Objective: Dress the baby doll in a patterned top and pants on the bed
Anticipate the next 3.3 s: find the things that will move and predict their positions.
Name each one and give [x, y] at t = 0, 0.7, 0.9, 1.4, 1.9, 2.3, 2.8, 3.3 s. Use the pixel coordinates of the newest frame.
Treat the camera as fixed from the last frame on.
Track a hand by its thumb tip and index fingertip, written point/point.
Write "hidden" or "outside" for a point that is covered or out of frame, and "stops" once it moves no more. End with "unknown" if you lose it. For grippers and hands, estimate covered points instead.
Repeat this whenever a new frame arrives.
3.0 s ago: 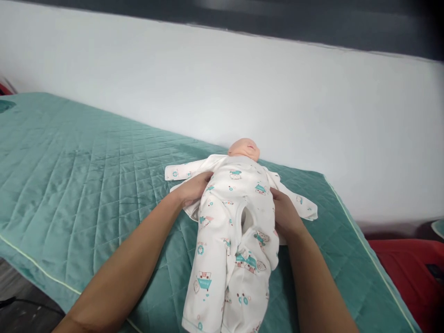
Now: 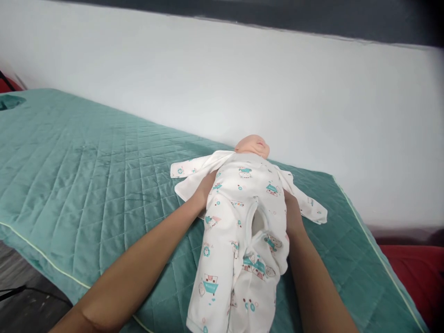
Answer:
white patterned baby pants: [243, 236] [238, 236] [238, 235] [238, 234] [236, 226] [236, 231] [233, 243] [232, 244]
left hand: [226, 177]/[228, 176] [220, 169]/[222, 169] [224, 164]/[228, 165] [243, 169]/[234, 171] [235, 158]/[230, 161] [225, 167]/[232, 164] [187, 303]/[198, 279] outside
right hand: [263, 193]/[260, 189] [277, 186]/[276, 186] [280, 182]/[279, 180] [263, 178]/[267, 183] [262, 162]/[263, 174] [268, 178]/[262, 169] [256, 321]/[262, 285] outside/[213, 327]

